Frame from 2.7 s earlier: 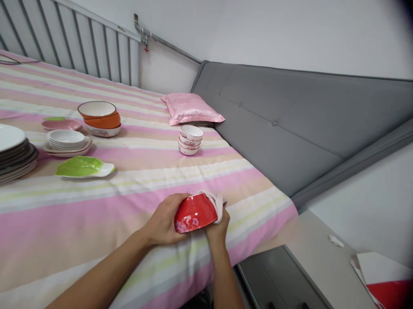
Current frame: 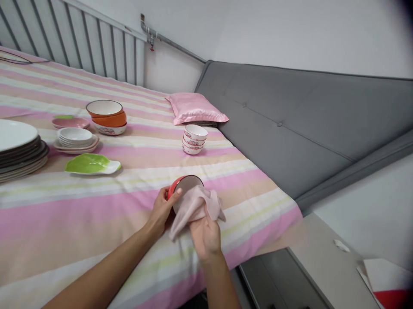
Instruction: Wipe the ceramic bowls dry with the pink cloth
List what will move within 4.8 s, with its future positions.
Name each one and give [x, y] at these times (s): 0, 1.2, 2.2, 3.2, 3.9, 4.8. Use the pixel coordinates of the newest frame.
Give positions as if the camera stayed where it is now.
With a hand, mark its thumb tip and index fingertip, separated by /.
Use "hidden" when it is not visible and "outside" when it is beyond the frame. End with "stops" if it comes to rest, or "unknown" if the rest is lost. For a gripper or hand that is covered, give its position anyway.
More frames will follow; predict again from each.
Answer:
red floral bowl: [185, 189] [191, 196] [193, 196] [191, 195] [189, 195] [193, 202]
pink cloth: [197, 206] [206, 207] [208, 206] [206, 209] [204, 209] [213, 209]
left hand: [181, 188]/[178, 187] [196, 210]/[188, 188] [195, 206]/[188, 189] stops
right hand: [208, 203]/[199, 193] [230, 202]/[198, 190] [187, 216]/[181, 204] [187, 213]/[184, 196] [187, 213]/[190, 192] unknown

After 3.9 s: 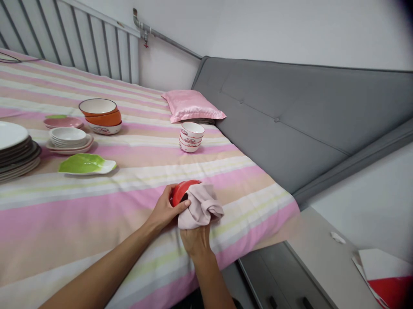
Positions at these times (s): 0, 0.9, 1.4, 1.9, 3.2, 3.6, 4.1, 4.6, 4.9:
red floral bowl: [185, 193] [189, 199] [191, 201] [185, 190] [184, 197] [180, 192] [176, 186] [188, 197] [187, 196]
pink cloth: [201, 206] [210, 206] [214, 206] [198, 210] hidden [204, 208] [202, 207] [215, 204] [206, 200]
left hand: [190, 200]/[183, 187] [190, 204]/[183, 188] [189, 201]/[183, 186] [173, 190]/[173, 180] [170, 184]/[180, 184] [164, 182]/[178, 182] [163, 180]/[172, 181] [181, 191]/[177, 188] [191, 203]/[182, 187]

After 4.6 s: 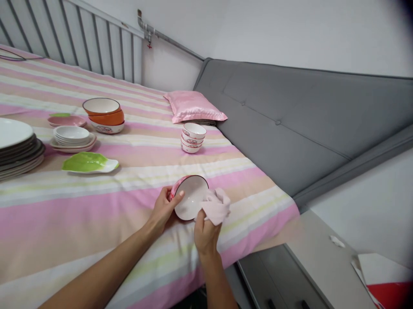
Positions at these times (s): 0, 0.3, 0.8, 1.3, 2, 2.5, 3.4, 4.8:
red floral bowl: [190, 197] [189, 197] [195, 200] [195, 199] [193, 197] [171, 184] [149, 178] [145, 153]
pink cloth: [217, 205] [208, 201] [213, 207] [218, 213] [210, 218] [198, 210] [201, 210] [155, 201]
left hand: [183, 192]/[179, 188] [193, 203]/[184, 188] [195, 216]/[188, 190] [196, 214]/[189, 189] [192, 203]/[185, 188] [157, 180]/[164, 180] [140, 175]/[146, 181] [111, 152]/[129, 154]
right hand: [205, 208]/[206, 196] [195, 210]/[198, 196] [200, 210]/[197, 202] [194, 211]/[193, 200] [190, 221]/[181, 221] [199, 207]/[197, 208] [194, 203]/[192, 203] [155, 161]/[152, 168]

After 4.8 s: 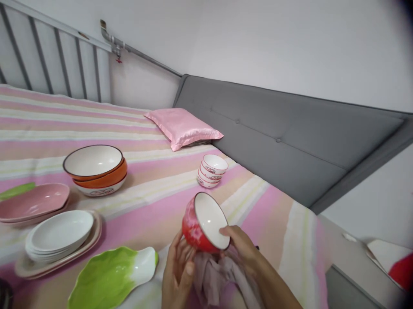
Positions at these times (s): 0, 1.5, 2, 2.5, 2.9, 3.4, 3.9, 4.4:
red floral bowl: [206, 223] [239, 192] stops
pink cloth: [219, 280] [219, 280] [219, 280] [219, 280] [219, 280] [219, 280] [220, 237] [185, 212]
orange bowl: [94, 164] [94, 164] [95, 170] [92, 167] [156, 199] [167, 215] stops
left hand: [186, 255]/[180, 231] [183, 253]/[195, 252] [163, 258]/[188, 258] [165, 250]/[186, 255] [156, 255]/[172, 253] [161, 257]/[174, 251] [161, 254]/[173, 250] [166, 251]/[173, 250]
right hand: [220, 230]/[217, 240] [134, 195]/[132, 184] [88, 189]/[97, 194] [90, 164]/[97, 171] [156, 204]/[157, 210] [201, 275]/[194, 249] [218, 213]/[212, 205] [183, 215]/[184, 197]

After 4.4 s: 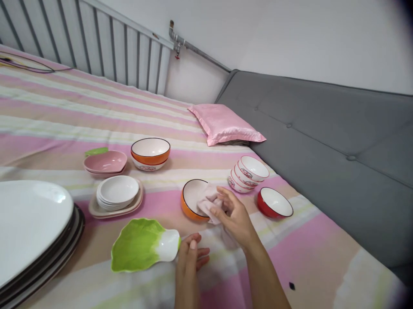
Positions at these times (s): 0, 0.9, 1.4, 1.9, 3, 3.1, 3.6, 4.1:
pink cloth: [212, 204] hidden hidden [227, 215] [260, 199] [255, 203] [236, 212] [242, 208]
orange bowl: [196, 201] [202, 196] [204, 194] [218, 204] [220, 207] [223, 208] [221, 211] [224, 208]
left hand: [191, 235]/[196, 236] [233, 217]/[212, 207] [211, 204]/[206, 203] unknown

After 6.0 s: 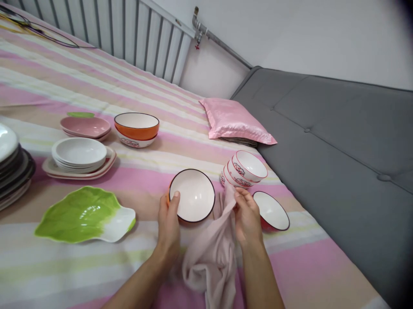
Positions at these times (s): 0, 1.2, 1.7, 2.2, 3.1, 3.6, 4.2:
pink cloth: [214, 251] [211, 242] [212, 242] [221, 250] [217, 251] [208, 256] [213, 251]
orange bowl: [192, 196] [196, 212] [199, 209] [209, 212] [205, 211] [192, 213] [202, 212]
left hand: [178, 194]/[179, 190] [201, 215]/[201, 193] [202, 220]/[203, 195] [203, 231]/[207, 197] [200, 228]/[202, 196] [199, 213]/[196, 195] [206, 222]/[204, 195]
right hand: [236, 192]/[237, 190] [205, 209]/[200, 194] [210, 204]/[205, 189] [226, 195]/[217, 188] [215, 205]/[214, 187] [198, 218]/[188, 204] [214, 206]/[204, 194]

